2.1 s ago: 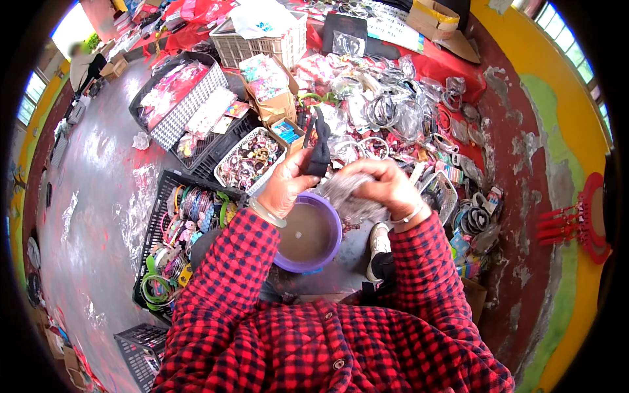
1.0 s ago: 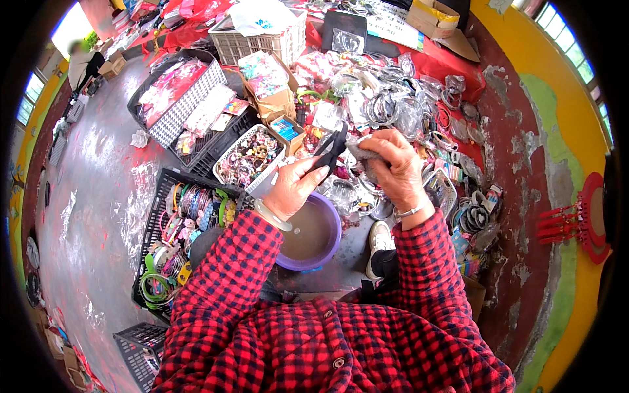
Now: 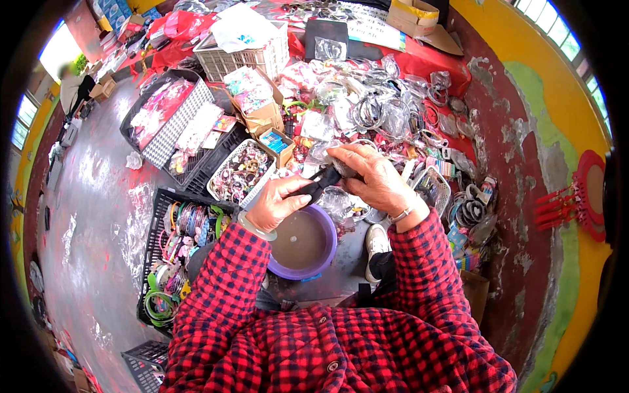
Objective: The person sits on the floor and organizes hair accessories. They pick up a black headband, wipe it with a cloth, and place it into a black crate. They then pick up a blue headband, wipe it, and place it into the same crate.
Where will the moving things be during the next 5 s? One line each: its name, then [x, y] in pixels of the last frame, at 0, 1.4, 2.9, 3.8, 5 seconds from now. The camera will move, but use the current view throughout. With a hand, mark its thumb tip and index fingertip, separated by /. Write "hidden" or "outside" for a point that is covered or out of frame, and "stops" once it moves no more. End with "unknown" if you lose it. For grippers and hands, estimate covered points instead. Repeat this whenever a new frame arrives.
black headband with bow: [319, 183] [293, 154] [310, 158] [311, 162] [305, 162]
gray wiping cloth: [346, 165] [369, 168] [346, 158] [340, 160] [329, 163]
left hand: [307, 201]/[316, 188] [267, 167]/[275, 155] [273, 158]/[287, 160] [277, 160]/[290, 162] [271, 160]/[285, 159]
right hand: [349, 176]/[335, 154] [402, 147]/[391, 144] [358, 147]/[339, 142] [352, 153]/[343, 144] [338, 165]/[330, 154]

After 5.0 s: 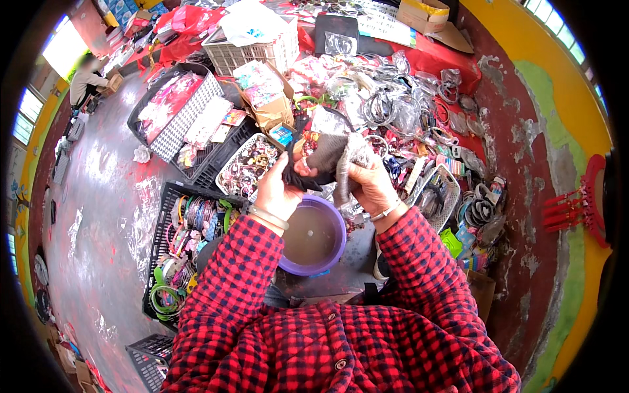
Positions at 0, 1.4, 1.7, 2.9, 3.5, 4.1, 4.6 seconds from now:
black headband with bow: [316, 157] [346, 175] [356, 172] [332, 177] [328, 156] [306, 177] [305, 172]
gray wiping cloth: [342, 159] [359, 159] [387, 145] [327, 174] [315, 179] [377, 157] [329, 167]
left hand: [282, 155]/[296, 154] [334, 192]/[334, 181] [334, 194]/[335, 187] [331, 188]/[336, 183] [328, 183]/[332, 180] [277, 152]/[289, 153] [283, 153]/[289, 149]
right hand: [351, 161]/[343, 149] [371, 146]/[365, 135] [406, 133]/[399, 128] [334, 177]/[333, 163] [329, 186]/[325, 173] [395, 131]/[384, 130] [337, 168]/[336, 160]

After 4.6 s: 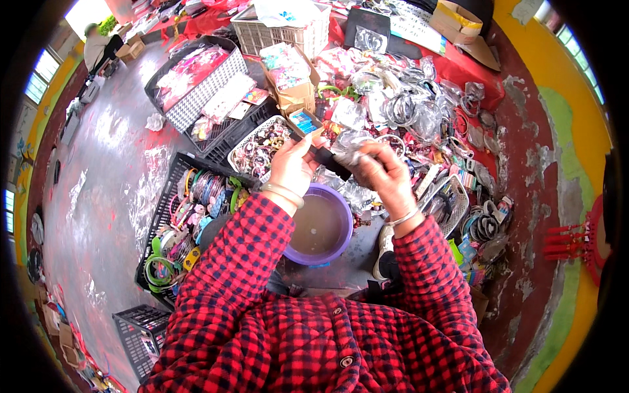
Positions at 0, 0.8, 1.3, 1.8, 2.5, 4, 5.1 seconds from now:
black headband with bow: [327, 159] [329, 162] [325, 151] [326, 153] [332, 172] [337, 156] [346, 159]
gray wiping cloth: [354, 157] [360, 151] [345, 179] [340, 178] [363, 183] [360, 171] [375, 168]
left hand: [307, 137]/[314, 134] [320, 143]/[325, 141] [330, 151]/[338, 150] [331, 149]/[337, 148] [324, 145]/[334, 148] [333, 145]/[344, 145] [348, 178]/[357, 159]
right hand: [362, 160]/[362, 152] [365, 154]/[368, 144] [348, 182]/[346, 173] [340, 179]/[342, 170] [362, 167]/[365, 155] [349, 169]/[351, 163] [379, 156]/[379, 147]

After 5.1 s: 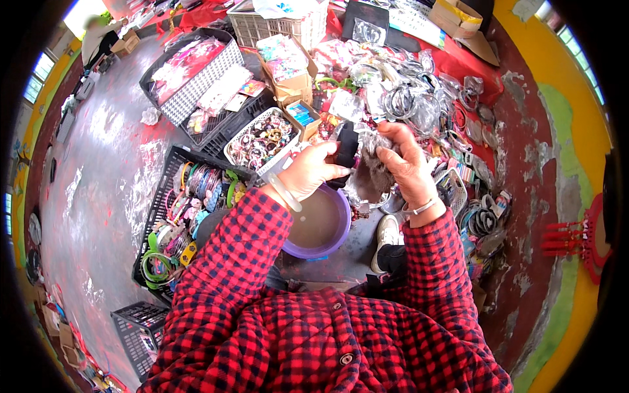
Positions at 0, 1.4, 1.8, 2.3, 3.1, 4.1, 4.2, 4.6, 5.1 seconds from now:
black headband with bow: [344, 151] [333, 144] [332, 138] [333, 148] [335, 146] [325, 139] [313, 138] [323, 143] [307, 134]
gray wiping cloth: [374, 161] [374, 161] [355, 159] [344, 155] [338, 156] [362, 160] [367, 165] [355, 153] [328, 167]
left hand: [346, 171]/[356, 152] [344, 161]/[346, 134] [346, 162]/[349, 136] [316, 128]/[344, 132] [311, 124]/[346, 129] [315, 129]/[334, 125] [303, 122]/[320, 121] [317, 131]/[328, 127] [298, 125]/[306, 121]
right hand: [379, 149]/[378, 139] [378, 145]/[377, 132] [362, 160]/[355, 152] [355, 158]/[349, 147] [351, 167]/[340, 160] [363, 155]/[360, 146] [370, 149]/[370, 142] [361, 148]/[360, 133] [333, 181]/[325, 173]

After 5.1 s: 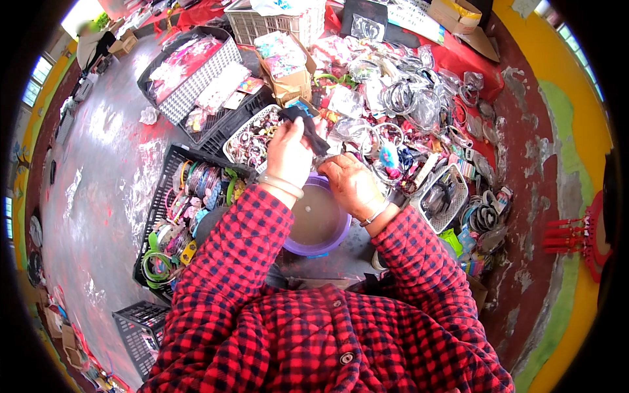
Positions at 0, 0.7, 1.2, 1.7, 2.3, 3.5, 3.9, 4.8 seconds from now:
black headband with bow: [307, 131] [308, 131] [225, 117] [138, 253] [159, 262] [156, 265] hidden hidden
gray wiping cloth: [328, 163] [335, 168] [346, 176] [356, 215] [360, 212] [357, 215] [357, 217] [361, 222]
bunch of green sprout headbands: [157, 264] [157, 264] [157, 264] [157, 264] [157, 264] [159, 264] [162, 262] [170, 263]
left hand: [297, 121]/[305, 117] [302, 124]/[315, 120] [217, 114]/[227, 102] [152, 251]/[148, 248] [167, 256]/[166, 261] [163, 265]/[155, 260] [152, 267]/[145, 262] [164, 271]/[156, 267]
right hand: [334, 177]/[325, 169] [331, 162]/[332, 140] [348, 184]/[341, 170] [354, 216]/[347, 202] [358, 216]/[354, 203] [356, 215]/[351, 204] [355, 217]/[352, 207] [357, 221]/[356, 210]

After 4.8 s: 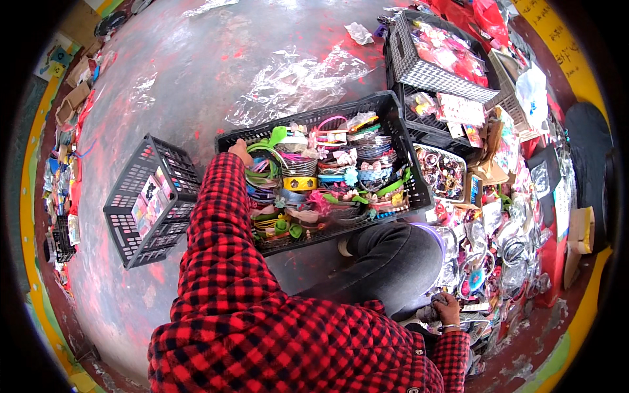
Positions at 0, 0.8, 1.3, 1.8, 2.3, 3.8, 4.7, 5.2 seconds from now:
black headband with bow: hidden hidden [249, 141] [254, 152] [254, 154] [273, 173] hidden hidden
bunch of green sprout headbands: [259, 161] [260, 182] [244, 148] [250, 155] [253, 158] [269, 172] [264, 206] [269, 201]
left hand: [250, 163]/[244, 150] [252, 183]/[240, 166] [234, 154]/[237, 151] [245, 159]/[239, 164] [249, 162]/[233, 165] [263, 168]/[260, 161] [272, 228]/[272, 212] [269, 228]/[271, 211]

